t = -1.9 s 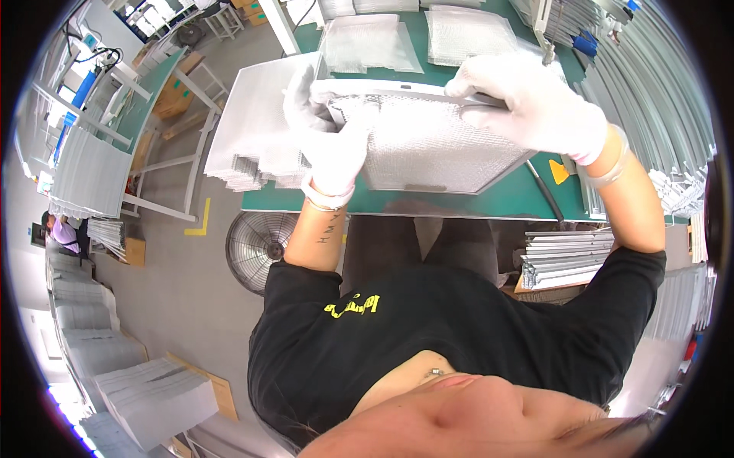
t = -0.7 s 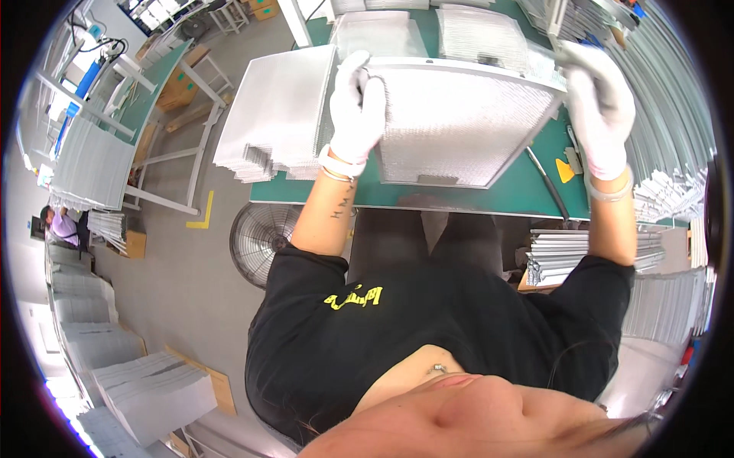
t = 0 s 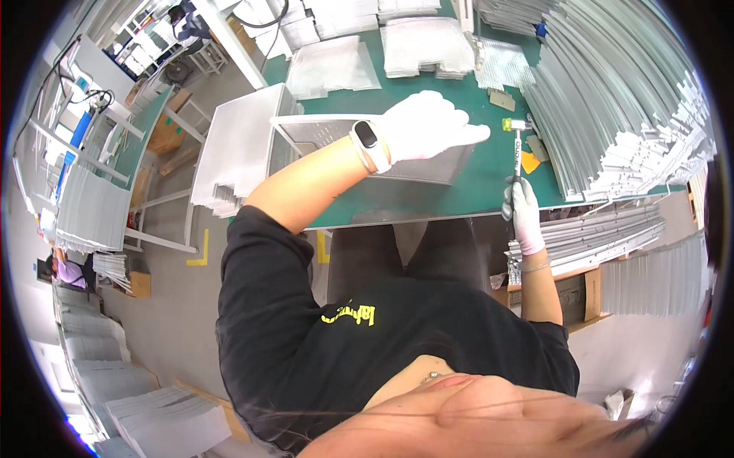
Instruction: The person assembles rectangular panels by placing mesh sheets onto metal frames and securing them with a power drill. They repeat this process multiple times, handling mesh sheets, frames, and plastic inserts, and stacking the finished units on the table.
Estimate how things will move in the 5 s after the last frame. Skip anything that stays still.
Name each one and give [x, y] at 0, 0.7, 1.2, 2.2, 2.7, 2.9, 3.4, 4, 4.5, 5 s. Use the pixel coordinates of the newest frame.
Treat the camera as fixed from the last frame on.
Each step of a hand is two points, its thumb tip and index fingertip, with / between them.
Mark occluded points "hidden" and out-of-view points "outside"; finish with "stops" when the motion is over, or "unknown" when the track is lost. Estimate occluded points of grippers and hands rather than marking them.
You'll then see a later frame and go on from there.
framed mesh filter panel: [373, 147] [369, 138] [368, 140] [371, 131] [369, 126] [372, 126] [371, 125] [374, 121] [354, 124] [374, 124]
black-handled mallet: [517, 166] [481, 174] [614, 123] [489, 170] stops
power drill with screw feeder: [468, 21] [468, 21] [468, 21] [478, 39] [468, 42] [463, 43] [451, 46] [438, 46] [407, 68] [531, 106]
left hand: [455, 135]/[478, 124] [451, 129]/[449, 124] [474, 138]/[458, 116] [473, 142]/[460, 145] [474, 127]/[461, 132] [474, 126]/[462, 132] [475, 124]/[471, 121] [477, 131]/[480, 120] [477, 139]/[476, 129] [473, 143]/[465, 133]
right hand: [516, 183]/[508, 180] [479, 198]/[465, 195] [592, 158]/[601, 113] outside unknown

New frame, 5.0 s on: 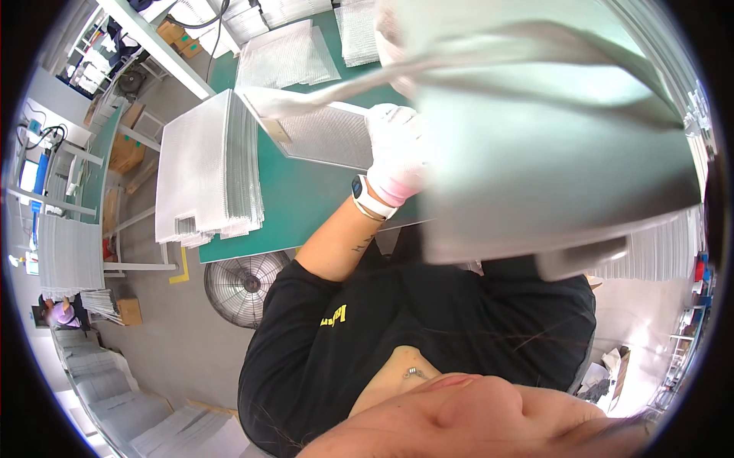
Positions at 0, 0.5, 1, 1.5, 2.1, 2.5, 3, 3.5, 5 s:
framed mesh filter panel: [333, 135] [316, 162] [354, 210] [418, 261] [427, 258] [428, 258] [429, 257] [398, 252] hidden
power drill with screw feeder: [539, 126] [424, 55] [411, 70] [403, 123] [361, 146] [408, 185] [393, 117] outside outside
left hand: [452, 144]/[443, 136] [430, 203]/[418, 200] [329, 210]/[300, 181] [405, 247]/[396, 231] [400, 245]/[405, 227] [418, 259]/[415, 234] [414, 246]/[407, 226] [409, 211]/[396, 187] [134, 237]/[129, 219]
right hand: outside outside outside [516, 4]/outside [428, 102]/[395, 104] [449, 176]/[371, 128] [441, 70]/[425, 36] unknown

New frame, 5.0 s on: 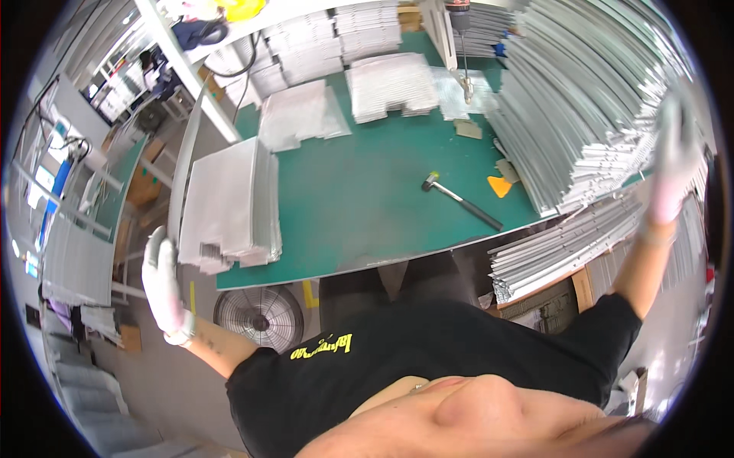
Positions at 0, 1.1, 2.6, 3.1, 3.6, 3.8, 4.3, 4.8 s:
notched mesh sheet: [183, 172] [357, 215] [352, 203] hidden hidden hidden hidden hidden
notched mesh sheet: hidden [298, 121] [352, 198] [352, 198] [355, 199] [352, 195] [352, 195] hidden
notched mesh sheet: hidden hidden hidden hidden [389, 83] [382, 76] [349, 160] [348, 194]
left hand: [167, 242]/[161, 229] [355, 240]/[335, 213] [331, 231]/[305, 213] [331, 231]/[305, 214] [331, 223]/[322, 207] [329, 195]/[326, 183] [329, 209]/[324, 191] [334, 236]/[314, 212]
right hand: [668, 98]/[672, 86] [330, 135]/[338, 128] [396, 214]/[398, 192] [396, 215]/[399, 194] [383, 108]/[377, 103] [398, 59]/[387, 41] [410, 187]/[417, 146] [398, 220]/[401, 193]

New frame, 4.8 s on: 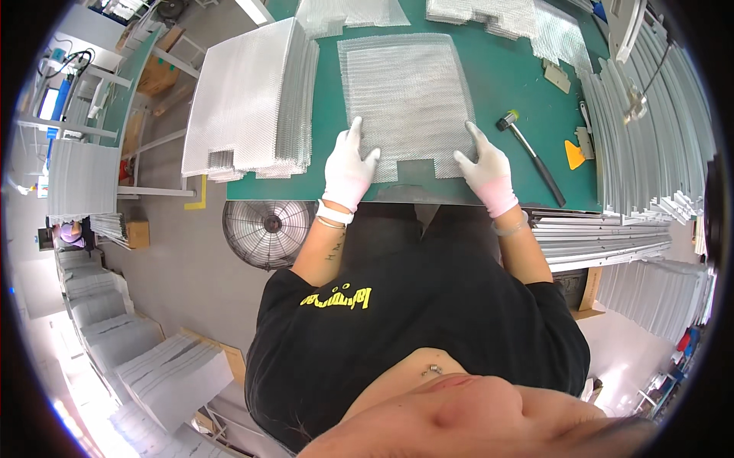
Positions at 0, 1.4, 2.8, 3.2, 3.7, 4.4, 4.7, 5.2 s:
notched mesh sheet: hidden outside [406, 107] [405, 102] [405, 106] [406, 116] stops
notched mesh sheet: hidden hidden hidden hidden hidden [568, 37] [588, 45] [575, 16]
left hand: [377, 153]/[358, 118] [381, 141]/[376, 130] [369, 164]/[354, 135] [370, 167]/[359, 141] [370, 167]/[358, 142] [369, 185]/[351, 145] [359, 166]/[351, 148] [365, 148]/[356, 137]
right hand: [459, 154]/[469, 122] outside [463, 159]/[468, 136] [461, 161]/[465, 137] [460, 159]/[464, 139] [535, 42]/[540, 49] [551, 8]/[569, 20] outside/[585, 5]

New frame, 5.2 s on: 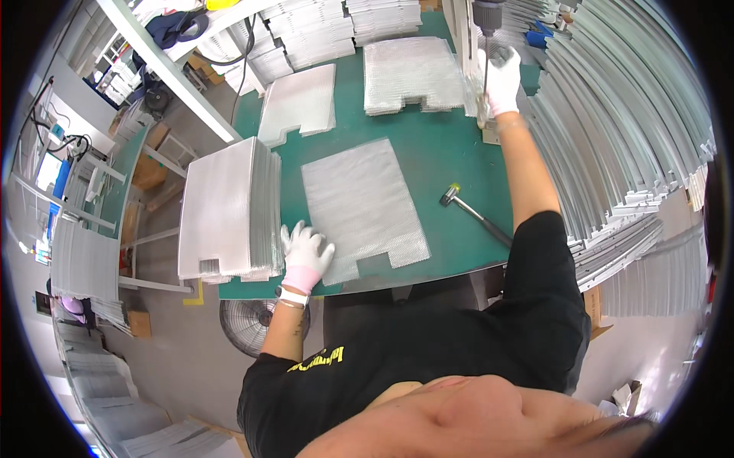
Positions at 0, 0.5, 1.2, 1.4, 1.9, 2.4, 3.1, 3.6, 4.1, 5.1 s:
notched mesh sheet: [500, 63] [334, 183] [361, 208] [361, 207] [371, 223] [371, 235] [373, 234] [371, 235] [372, 234] [377, 230]
grey plastic latch insert: [534, 185] [534, 185] [534, 185] [534, 185] [524, 181] [515, 177] [393, 303] stops
left hand: [331, 246]/[322, 237] [331, 235]/[326, 217] [349, 256]/[325, 230] [349, 256]/[325, 231] [349, 275]/[340, 239] [373, 331]/[377, 324] [372, 297]/[378, 298] [385, 301]/[393, 298] [386, 301]/[395, 299] [377, 301]/[388, 296]
right hand: [477, 54]/[505, 48] [408, 228]/[421, 184] [411, 243]/[419, 210] [410, 243]/[417, 213] [525, 182]/[533, 181] [513, 185]/[518, 162] [402, 297]/[402, 290] [407, 291]/[406, 292] [415, 284]/[412, 286] [411, 288]/[407, 288]

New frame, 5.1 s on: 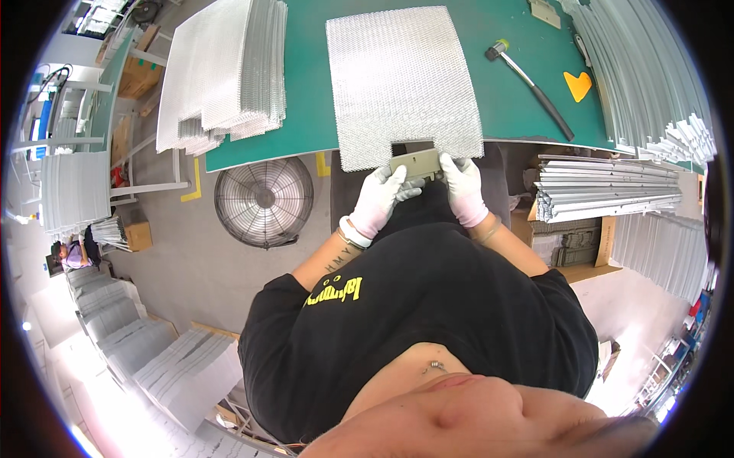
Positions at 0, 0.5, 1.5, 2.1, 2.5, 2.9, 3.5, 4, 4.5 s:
notched mesh sheet: [403, 84] [409, 80] [413, 69] [409, 68] [409, 68] [409, 68] [409, 68] [398, 39] [386, 44]
grey plastic latch insert: [415, 165] [436, 159] [431, 128] [429, 124] [429, 124] [429, 124] [429, 124] [404, 99] [399, 97]
bendable metal frame strip: hidden hidden hidden [550, 183] [436, 154] [416, 263] [488, 216] [482, 210] [491, 215]
left hand: [400, 165]/[411, 162] [435, 127]/[448, 92] [424, 104]/[445, 79] [470, 202]/[477, 189] [270, 161]/[294, 146] [333, 174]/[360, 177] [442, 146]/[453, 138] [458, 83]/[464, 77] [458, 78]/[462, 71]
right hand: [441, 155]/[434, 156] [447, 156]/[434, 154] [479, 164]/[475, 159] [493, 187]/[490, 181] [562, 173]/[537, 156] [680, 173]/[666, 150] [486, 132]/[478, 131] [489, 150]/[483, 119] [481, 127]/[475, 98]

